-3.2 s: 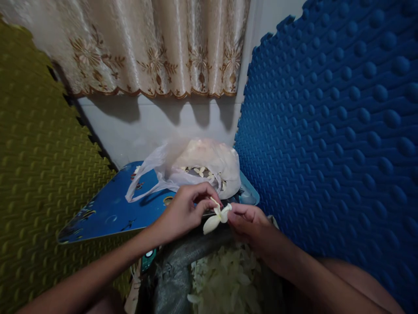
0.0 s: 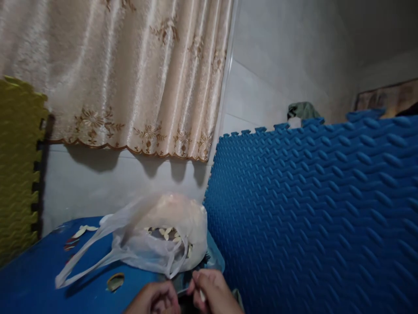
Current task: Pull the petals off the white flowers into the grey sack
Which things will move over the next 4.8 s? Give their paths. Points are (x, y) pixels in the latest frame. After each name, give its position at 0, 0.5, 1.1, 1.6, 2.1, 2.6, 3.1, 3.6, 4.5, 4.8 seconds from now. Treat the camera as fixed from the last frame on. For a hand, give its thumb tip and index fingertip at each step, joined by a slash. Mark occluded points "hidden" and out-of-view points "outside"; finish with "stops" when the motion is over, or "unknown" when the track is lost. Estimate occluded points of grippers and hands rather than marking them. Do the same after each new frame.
white flower: (202, 296) (218, 279) (225, 273) (223, 262) (225, 257) (226, 268) (220, 263) (219, 264) (220, 259) (219, 260)
right hand: (192, 267)/(189, 289) (212, 254)/(209, 263) (228, 240)/(222, 235) (217, 262)/(217, 253) (228, 252)/(220, 244) (225, 259)/(215, 251) (215, 277)/(213, 248) (215, 277)/(211, 255) (218, 259)/(212, 254) (218, 259)/(211, 250)

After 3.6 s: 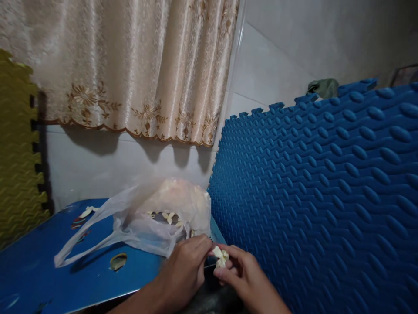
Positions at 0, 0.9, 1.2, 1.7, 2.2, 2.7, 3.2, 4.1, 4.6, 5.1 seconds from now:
white flower: (221, 256) (223, 252) (220, 254) (221, 248) (225, 250) (228, 254) (226, 261) (209, 229) (198, 235) (187, 241)
right hand: (215, 270)/(212, 246) (220, 253)/(213, 246) (219, 253)/(212, 241) (225, 248)/(227, 239) (231, 239)/(225, 229) (228, 247)/(235, 234) (228, 244)/(227, 242) (208, 242)/(209, 239) (195, 230)/(194, 216) (183, 247)/(178, 257)

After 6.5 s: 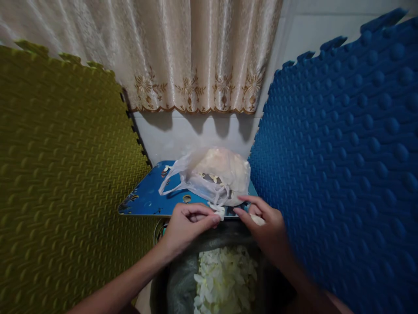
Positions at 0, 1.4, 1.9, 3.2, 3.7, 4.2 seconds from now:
white flower: (218, 211) (219, 201) (245, 255) (250, 206) (252, 196) (257, 202)
left hand: (219, 217)/(218, 220) (214, 202)/(211, 208) (240, 257)/(241, 266) (244, 211)/(252, 208) (247, 197)/(252, 203) (263, 219)/(266, 196)
right hand: (234, 212)/(235, 203) (253, 209)/(245, 207) (257, 250)/(244, 230) (246, 201)/(249, 203) (262, 210)/(252, 204) (260, 197)/(258, 192)

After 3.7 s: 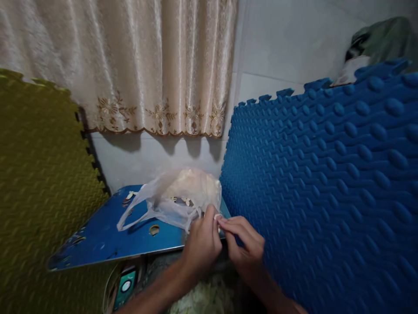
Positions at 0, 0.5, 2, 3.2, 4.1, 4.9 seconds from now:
white flower: (218, 218) (222, 224) (216, 240) (232, 218) (206, 225) (204, 230)
left hand: (215, 220)/(218, 225) (227, 240)/(229, 216) (217, 231)/(219, 226) (199, 223)/(197, 227) (193, 225)/(195, 229) (192, 226)/(192, 230)
right hand: (226, 230)/(216, 227) (225, 217)/(223, 213) (217, 226)/(223, 220) (230, 211)/(233, 218) (223, 218)/(221, 228) (222, 226)/(222, 230)

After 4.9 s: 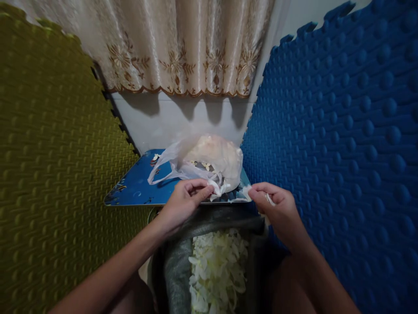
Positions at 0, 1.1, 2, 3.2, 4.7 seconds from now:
white flower: (229, 192) (240, 212) (241, 215) (227, 210) (232, 212)
left hand: (217, 187)/(216, 190) (238, 217)/(238, 219) (230, 213)/(232, 214) (227, 209)/(228, 217) (235, 228)/(236, 205)
right hand: (249, 190)/(248, 195) (242, 196)/(235, 184) (244, 194)/(237, 194) (225, 214)/(227, 210) (225, 219)/(234, 203)

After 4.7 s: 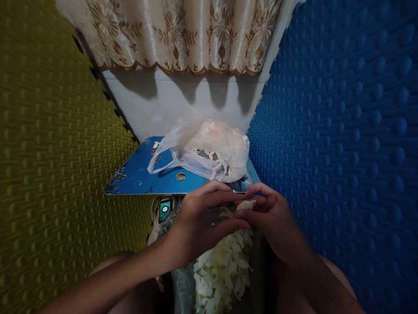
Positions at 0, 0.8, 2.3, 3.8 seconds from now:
white flower: (244, 207) (229, 195) (251, 205) hidden
left hand: (248, 225)/(250, 199) (232, 199)/(217, 162) (234, 227)/(236, 198) unknown
right hand: (235, 214)/(246, 196) (240, 196)/(236, 187) (249, 190)/(260, 205) unknown

